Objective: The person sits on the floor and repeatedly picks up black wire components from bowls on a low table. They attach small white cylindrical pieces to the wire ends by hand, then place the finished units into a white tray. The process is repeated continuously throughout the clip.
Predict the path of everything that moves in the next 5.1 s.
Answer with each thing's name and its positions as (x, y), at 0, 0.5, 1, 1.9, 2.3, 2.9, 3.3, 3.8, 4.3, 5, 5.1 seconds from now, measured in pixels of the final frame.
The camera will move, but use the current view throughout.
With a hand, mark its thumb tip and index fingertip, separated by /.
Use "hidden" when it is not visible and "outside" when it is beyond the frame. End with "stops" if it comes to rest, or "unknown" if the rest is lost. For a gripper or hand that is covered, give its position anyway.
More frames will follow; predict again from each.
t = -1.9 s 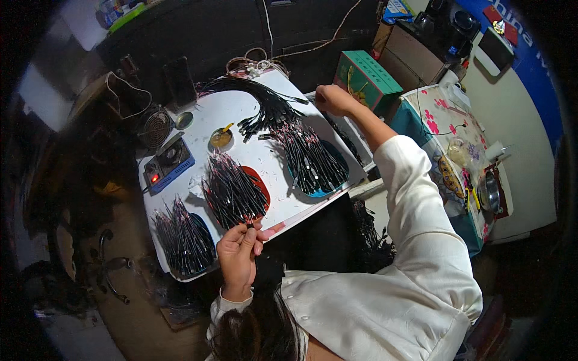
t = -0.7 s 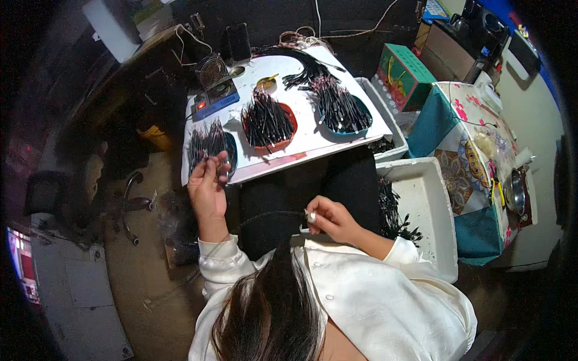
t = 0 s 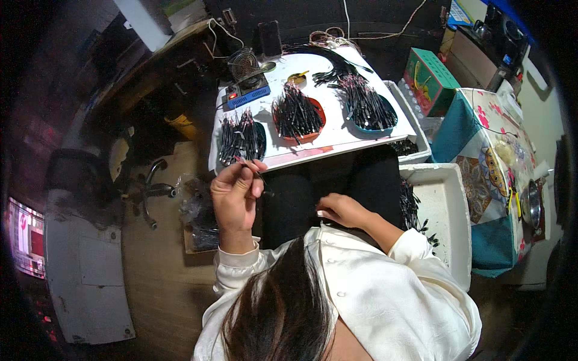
black cable bundle: (256, 177) (315, 178) (320, 163) (332, 170) (336, 179) (342, 191) (341, 188) (337, 189) (341, 199) (352, 203) (353, 204)
left hand: (244, 171)/(250, 166) (315, 187)/(322, 180) (317, 165)/(320, 156) (330, 178)/(335, 169) (333, 184)/(340, 180) (340, 196)/(346, 196) (339, 192)/(345, 191) (334, 194)/(339, 192) (336, 201)/(341, 204) (339, 214)/(346, 205) (338, 214)/(346, 204)
right hand: (322, 214)/(320, 208) (327, 163)/(324, 157) (330, 167)/(327, 162) (346, 171)/(346, 164) (348, 172)/(337, 164) (345, 180)/(337, 175) (344, 181)/(334, 170) (343, 176)/(348, 184) (366, 193)/(363, 175) (359, 208)/(361, 203) (360, 204)/(359, 204)

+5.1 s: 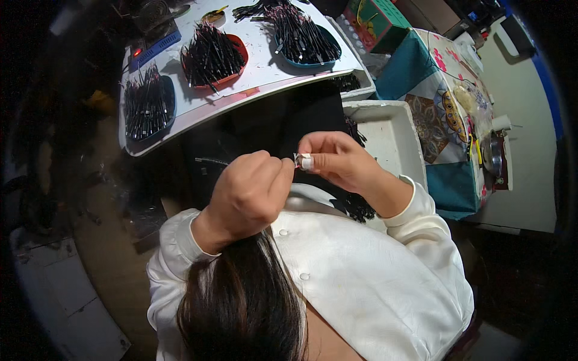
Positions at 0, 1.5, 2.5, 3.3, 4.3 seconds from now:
black cable bundle: (294, 162) (290, 188) (272, 184) (295, 191) (279, 200)
left hand: (276, 177)/(285, 164) (281, 194)/(284, 188) (269, 186)/(276, 180) (278, 194)/(290, 190) (275, 204)/(286, 197)
right hand: (304, 162)/(302, 160) (310, 192)/(311, 179) (302, 157)/(297, 139) (298, 195)/(298, 198) (304, 203)/(302, 187)

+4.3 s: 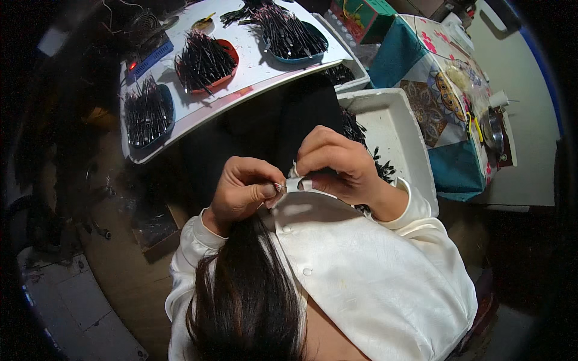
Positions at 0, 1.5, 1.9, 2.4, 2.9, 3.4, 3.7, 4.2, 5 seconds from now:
black cable bundle: (277, 188) (192, 67) (179, 125) (177, 121) (177, 120) (173, 147) (171, 155) (171, 156) (172, 150)
left hand: (274, 192)/(284, 185) (202, 42)/(205, 40) (185, 32)/(184, 31) (187, 40)/(187, 38) (182, 37)/(182, 36) (138, 55)/(137, 54) (142, 55)/(141, 53) (143, 55)/(143, 53) (142, 49)/(142, 47)
right hand: (302, 189)/(297, 172) (260, 91)/(251, 84) (247, 118)/(243, 109) (247, 125)/(241, 115) (247, 124)/(242, 115) (247, 121)/(243, 109) stops

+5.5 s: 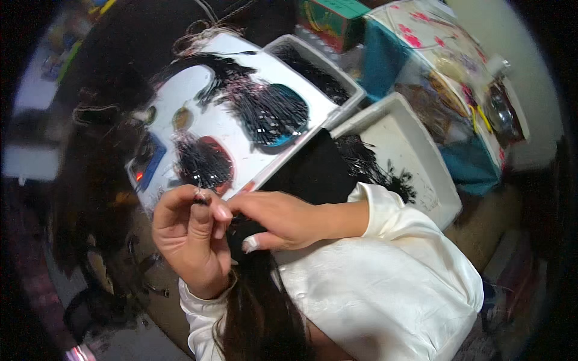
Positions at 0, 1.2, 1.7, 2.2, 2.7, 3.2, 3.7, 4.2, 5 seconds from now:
black cable bundle: (202, 202) (376, 174) hidden hidden hidden hidden hidden hidden hidden
black cable bundle: hidden hidden (161, 218) (164, 219) (216, 236) (220, 218) (229, 217) (251, 233) (267, 257)
short black cable: hidden (230, 185) (230, 185) (231, 188) (232, 188) (236, 204) hidden hidden hidden
right hand: (249, 235)/(232, 201) (362, 155)/(369, 154) (245, 204)/(248, 199) (241, 201)/(252, 195) (240, 207)/(249, 210) (256, 229)/(259, 225) (259, 216)/(253, 208) (259, 234)/(257, 230) (271, 254)/(266, 249)

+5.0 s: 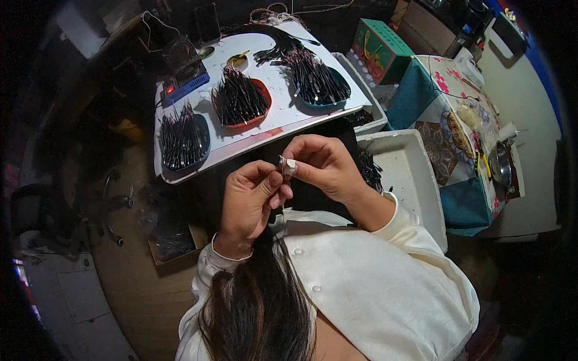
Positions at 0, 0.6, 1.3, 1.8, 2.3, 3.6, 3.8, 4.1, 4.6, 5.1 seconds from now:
black cable bundle: (281, 171) (287, 176) (278, 160) (281, 155) (293, 176) (295, 157) (296, 159) (295, 159) (306, 173) (316, 184)
short black cable: hidden hidden (298, 83) (294, 149) (302, 148) hidden hidden hidden hidden hidden
left hand: (274, 173)/(283, 172) (284, 178)/(290, 174) (277, 161)/(283, 163) (272, 130)/(284, 132) (286, 156)/(299, 161) (293, 162)/(298, 155) (295, 163)/(297, 156) (295, 164)/(299, 159) (300, 174)/(312, 177) (308, 186)/(318, 186)
right hand: (288, 167)/(284, 163) (293, 169)/(278, 168) (302, 99)/(301, 92) (309, 181)/(304, 176) (318, 151)/(312, 142) (309, 155)/(303, 150) (309, 154)/(304, 149) (307, 158)/(304, 153) (318, 166)/(305, 160) (317, 173)/(303, 166)

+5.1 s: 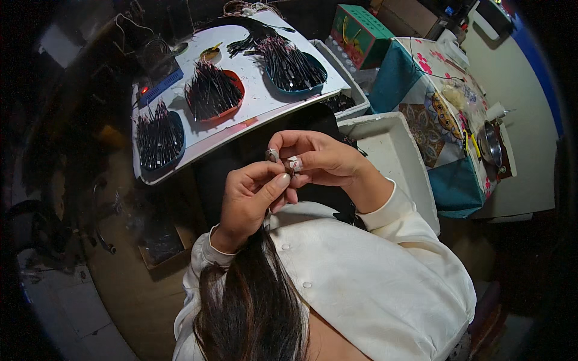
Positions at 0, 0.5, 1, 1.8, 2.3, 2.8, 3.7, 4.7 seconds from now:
black cable bundle: (291, 172) (277, 159) (260, 154) (252, 90) (251, 151) (252, 143) (290, 161) (286, 165)
long black USB cable: hidden hidden (267, 25) (228, 49) (254, 109) (262, 201) hidden hidden
left hand: (283, 175)/(294, 175) (274, 162)/(283, 164) (259, 153)/(267, 154) (237, 60)/(247, 56) (242, 148)/(258, 151) (257, 150)/(264, 142) (286, 167)/(297, 166) (286, 169)/(294, 171)
right hand: (291, 161)/(277, 155) (279, 150)/(265, 132) (285, 26)/(287, 22) (281, 110)/(288, 102) (297, 152)/(289, 139) (288, 141)/(289, 135) (301, 148)/(283, 144) (291, 155)/(304, 161)

